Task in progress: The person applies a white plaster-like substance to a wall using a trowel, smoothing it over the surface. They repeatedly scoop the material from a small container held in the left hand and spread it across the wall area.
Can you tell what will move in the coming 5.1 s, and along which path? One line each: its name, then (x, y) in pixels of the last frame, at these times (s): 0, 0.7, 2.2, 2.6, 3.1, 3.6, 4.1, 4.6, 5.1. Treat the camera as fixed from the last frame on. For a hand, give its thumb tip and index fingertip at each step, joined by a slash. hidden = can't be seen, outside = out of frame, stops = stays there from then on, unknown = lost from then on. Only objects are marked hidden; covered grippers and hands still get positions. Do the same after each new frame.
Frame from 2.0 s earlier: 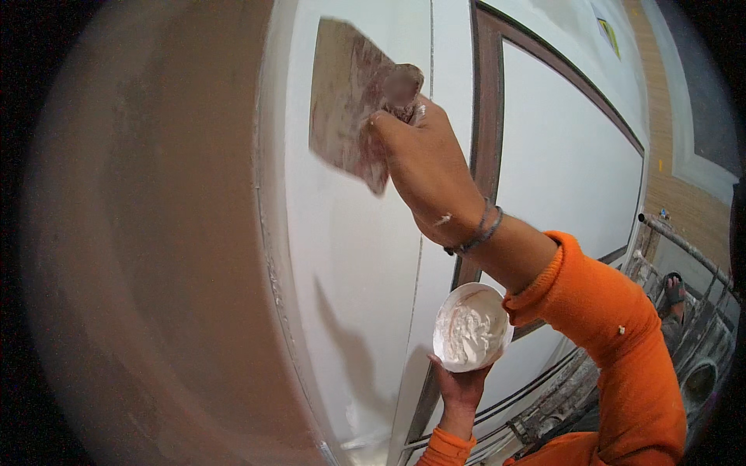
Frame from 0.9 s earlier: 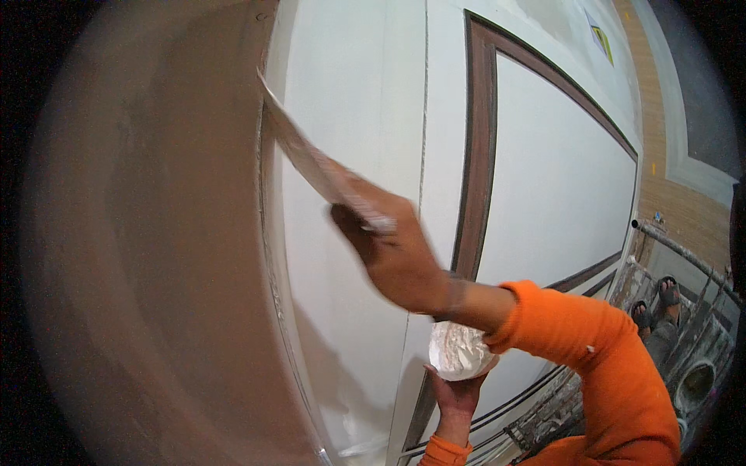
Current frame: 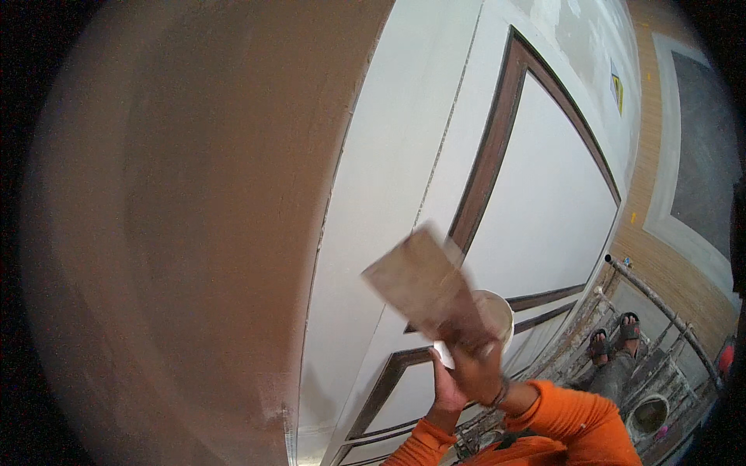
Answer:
flat plaster scraper: (425, 285) (416, 265) (515, 353) (528, 356) (532, 356) (519, 353) (501, 365) (498, 360) (507, 361)
small white tub of plaster: (490, 320) (491, 336) (513, 339) (528, 337) (530, 335) (523, 337) (524, 335) (526, 340) (507, 332)
left hand: (430, 349)/(455, 331) (445, 365)/(448, 347) (471, 350)/(495, 330) (492, 345)/(515, 331) (491, 349)/(513, 332) (483, 353)/(503, 334) (480, 350)/(506, 332) (482, 351)/(508, 334) (462, 348)/(490, 329)
right hand: (431, 340)/(429, 313) (406, 329)/(399, 291) (535, 351)/(536, 341) (539, 356)/(541, 351) (531, 349)/(534, 339) (525, 349)/(525, 335) (515, 372)/(509, 366) (509, 367)/(505, 358) (515, 357)/(517, 346)

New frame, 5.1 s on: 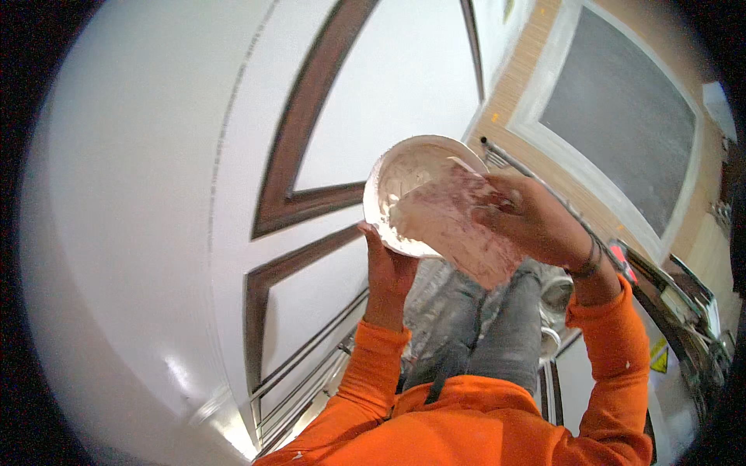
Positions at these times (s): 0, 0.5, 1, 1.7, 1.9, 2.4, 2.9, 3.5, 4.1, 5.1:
flat plaster scraper: (457, 224) (340, 230) hidden (70, 127) hidden hidden hidden hidden hidden hidden
small white tub of plaster: (422, 190) (342, 120) (279, 134) (279, 130) (256, 164) (265, 223) (275, 213) (260, 232) (263, 264) (268, 260)
left hand: (360, 224)/(390, 193) (244, 251)/(304, 186) (210, 299)/(254, 229) (221, 308)/(257, 249) (220, 306)/(255, 248) (203, 307)/(238, 249) (209, 313)/(236, 256) (220, 309)/(247, 267) (220, 309)/(259, 255) (225, 325)/(255, 284)
right hand: (475, 214)/(465, 198) (394, 307)/(371, 224) unknown

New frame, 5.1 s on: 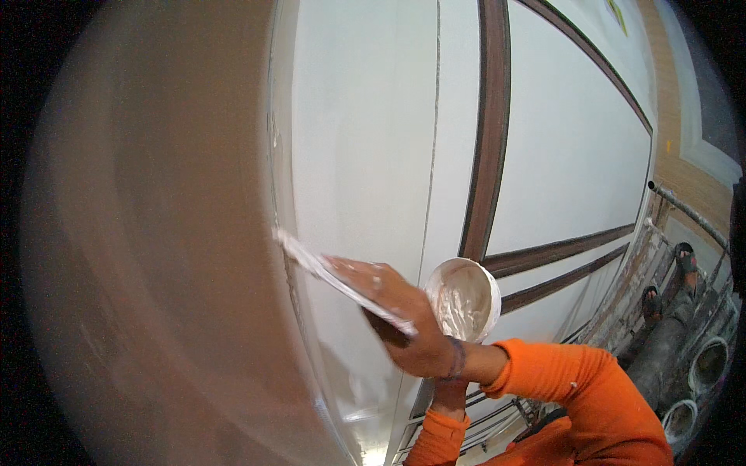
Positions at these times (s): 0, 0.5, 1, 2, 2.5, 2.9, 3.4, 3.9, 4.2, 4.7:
flat plaster scraper: (338, 280) (330, 243) (284, 197) (363, 87) (369, 56) (322, 249) (269, 104) (328, 20) (324, 193) (271, 171)
small white tub of plaster: (463, 301) (465, 296) (459, 296) (460, 302) (470, 298) (473, 292) (470, 277) (471, 307) (476, 291) (473, 293)
left hand: (420, 338)/(450, 316) (422, 337)/(448, 315) (419, 336)/(449, 315) (421, 326)/(450, 302) (426, 324)/(456, 298) (428, 325)/(458, 302) (428, 325)/(458, 301) (430, 323)/(460, 302) (441, 332)/(463, 318) (434, 323)/(459, 308)
right hand: (358, 301)/(334, 253) (357, 269)/(329, 228) (303, 260)/(293, 181) (357, 156)/(370, 111) (386, 105)/(379, 72) (353, 276)/(330, 219) (292, 164)/(283, 76) (342, 59)/(331, 26) (345, 208)/(329, 157) (295, 231)/(285, 132)

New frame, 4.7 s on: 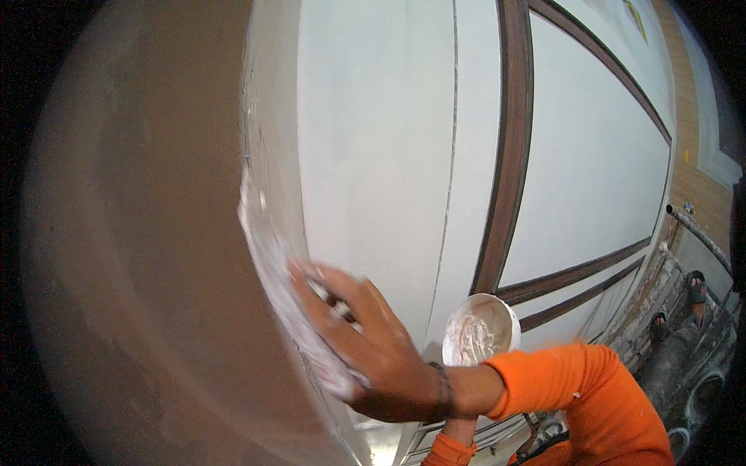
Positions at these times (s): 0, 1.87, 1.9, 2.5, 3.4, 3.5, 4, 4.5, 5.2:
flat plaster scraper: (289, 297) (400, 167) (394, 145) (358, 315) (344, 194) (333, 267) (339, 286) (359, 239) (499, 221)
small white tub of plaster: (481, 332) (488, 356) (488, 356) (493, 340) (484, 372) (492, 343) (501, 346) (502, 379) (554, 371)
left hand: (442, 361)/(468, 343) (448, 379)/(477, 356) (448, 378)/(477, 355) (446, 376)/(472, 362) (446, 383)/(473, 364) (452, 387)/(476, 369) (462, 389)/(486, 377) (474, 387)/(502, 367) (528, 378)/(545, 367)
right hand: (317, 340)/(297, 269) (421, 232)/(412, 202) (414, 213)/(406, 185) (394, 313)/(368, 281) (346, 241)/(332, 186) (352, 307)/(342, 260) (354, 328)/(347, 278) (376, 300)/(377, 251) (508, 284)/(510, 251)

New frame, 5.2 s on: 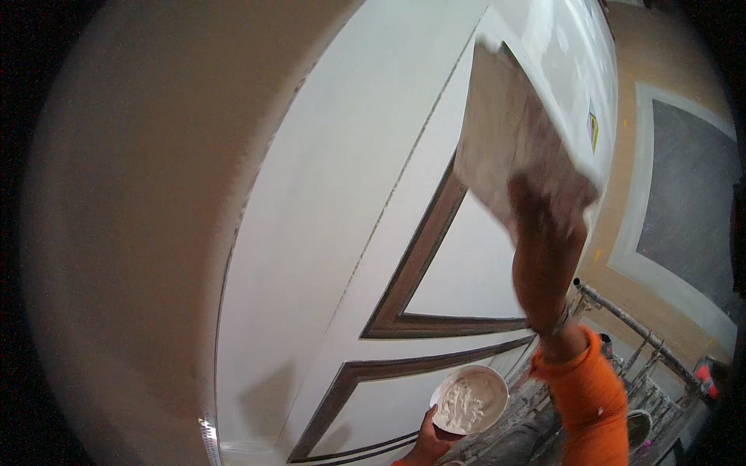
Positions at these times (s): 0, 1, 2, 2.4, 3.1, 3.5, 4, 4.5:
flat plaster scraper: (515, 140) (430, 222) (512, 39) (397, 276) outside hidden hidden outside
small white tub of plaster: (469, 400) (461, 414) (463, 413) (468, 415) (469, 414) (467, 420) stops
left hand: (440, 406)/(457, 397) (449, 411)/(463, 404) (432, 419)/(451, 411) (438, 419)/(458, 412) (435, 419)/(460, 411) (430, 425)/(458, 417) (428, 428)/(456, 419) (467, 456)/(451, 422)
right hand: (512, 199)/(512, 175) (437, 278)/(427, 257) (538, 22)/(533, 2) (446, 272)/(419, 243) outside unknown

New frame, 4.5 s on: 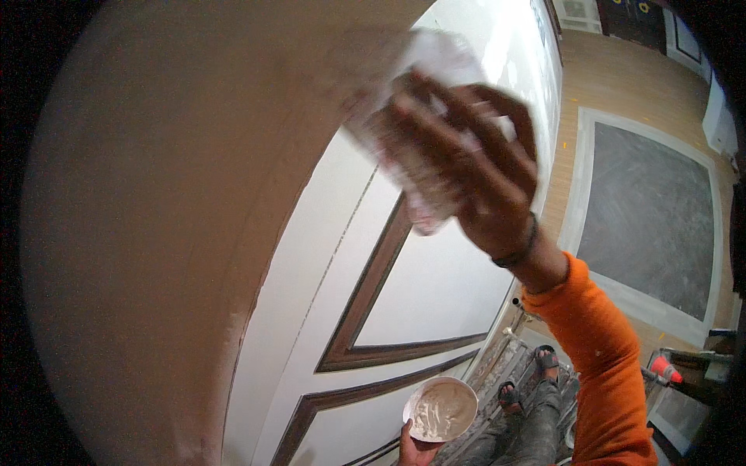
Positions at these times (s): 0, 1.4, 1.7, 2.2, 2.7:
flat plaster scraper: (408, 122) (338, 383) (337, 176) (321, 345) (353, 263)
small white tub of plaster: (442, 410) (432, 417) (428, 415) stops
left hand: (450, 438)/(426, 414) (404, 426)/(419, 418) (402, 424)/(417, 416) (402, 416)/(417, 409) (394, 419)/(409, 413)
right hand: (414, 169)/(403, 123) (369, 391)/(340, 388) (382, 233)/(347, 201) (331, 398)/(308, 388) (367, 308)/(345, 283)

